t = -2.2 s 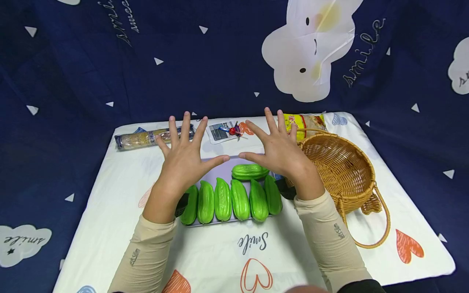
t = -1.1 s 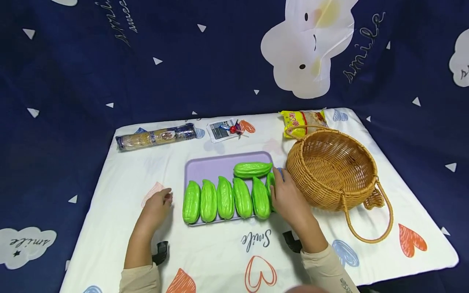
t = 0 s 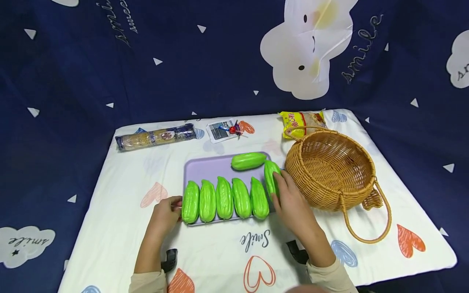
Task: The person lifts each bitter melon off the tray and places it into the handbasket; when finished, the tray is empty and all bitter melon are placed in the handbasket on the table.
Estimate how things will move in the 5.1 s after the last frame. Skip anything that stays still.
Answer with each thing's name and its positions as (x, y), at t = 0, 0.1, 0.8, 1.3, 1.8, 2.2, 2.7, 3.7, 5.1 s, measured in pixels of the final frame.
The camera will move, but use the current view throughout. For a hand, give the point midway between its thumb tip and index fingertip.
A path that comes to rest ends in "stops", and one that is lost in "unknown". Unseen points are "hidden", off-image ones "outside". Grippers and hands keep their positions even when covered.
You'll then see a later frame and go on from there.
green bitter melon: (273, 180) (277, 172) (314, 153) (315, 167) stops
green bitter melon: (259, 199) (259, 199) (259, 199) (259, 199) (259, 195) (262, 187) (326, 150) (337, 182) (337, 182)
green bitter melon: (241, 198) (241, 198) (241, 198) (241, 198) (241, 198) (241, 198) (241, 198) (242, 197) (285, 161)
right hand: (270, 182) (276, 176) (314, 153) (260, 184) (252, 196) (258, 188) (321, 153) (238, 198) (282, 171)

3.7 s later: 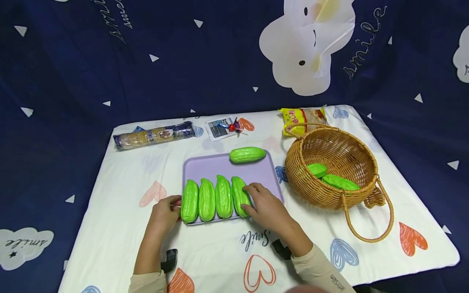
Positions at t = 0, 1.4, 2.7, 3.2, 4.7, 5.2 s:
green bitter melon: (241, 197) (283, 161) (327, 159) stops
green bitter melon: (224, 197) (224, 197) (224, 197) (224, 197) (230, 192) (269, 160)
right hand: (238, 197) (282, 171) (320, 158) (250, 182) (228, 200) (267, 174)

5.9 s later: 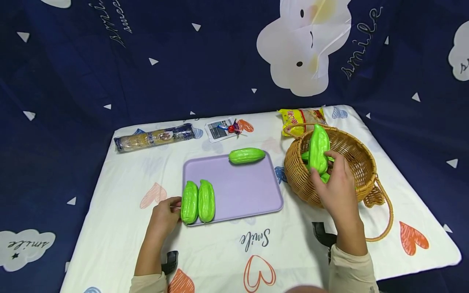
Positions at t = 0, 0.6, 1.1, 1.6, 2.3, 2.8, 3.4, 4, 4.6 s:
green bitter melon: (319, 150) (312, 161) (304, 161) (304, 161) (304, 161) (304, 161) (304, 161) (304, 161) hidden
green bitter melon: (207, 201) (207, 201) (207, 201) (207, 201) (207, 201) (210, 202) (212, 202) (235, 180) (308, 153)
right hand: (317, 161) (316, 162) (270, 173) (209, 207) (199, 217) (206, 212) (210, 212) (235, 193) (306, 168)

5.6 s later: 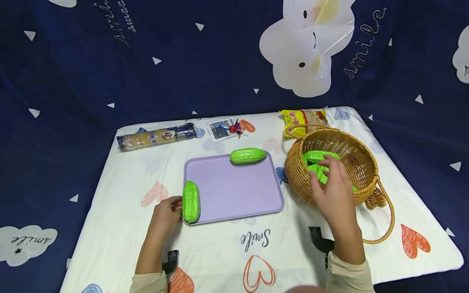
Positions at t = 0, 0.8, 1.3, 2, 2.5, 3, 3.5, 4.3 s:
green bitter melon: (191, 202) (191, 202) (190, 202) (192, 202) (195, 201) (238, 169) (313, 147) (320, 159)
right hand: (311, 169) (210, 204) (189, 212) (184, 215) (193, 210) (237, 183) (310, 160) (286, 162)

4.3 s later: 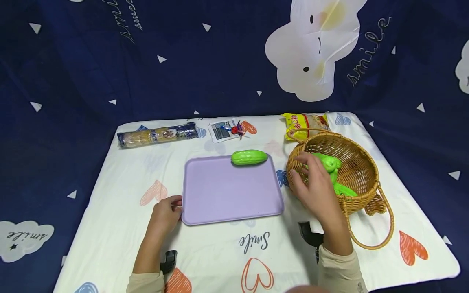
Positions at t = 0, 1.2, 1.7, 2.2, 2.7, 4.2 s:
green bitter melon: (249, 158) (245, 158) (245, 161) (252, 158) (307, 153) (316, 164)
right hand: (289, 165) (238, 160) (241, 161) (249, 158) (305, 152) (309, 153)

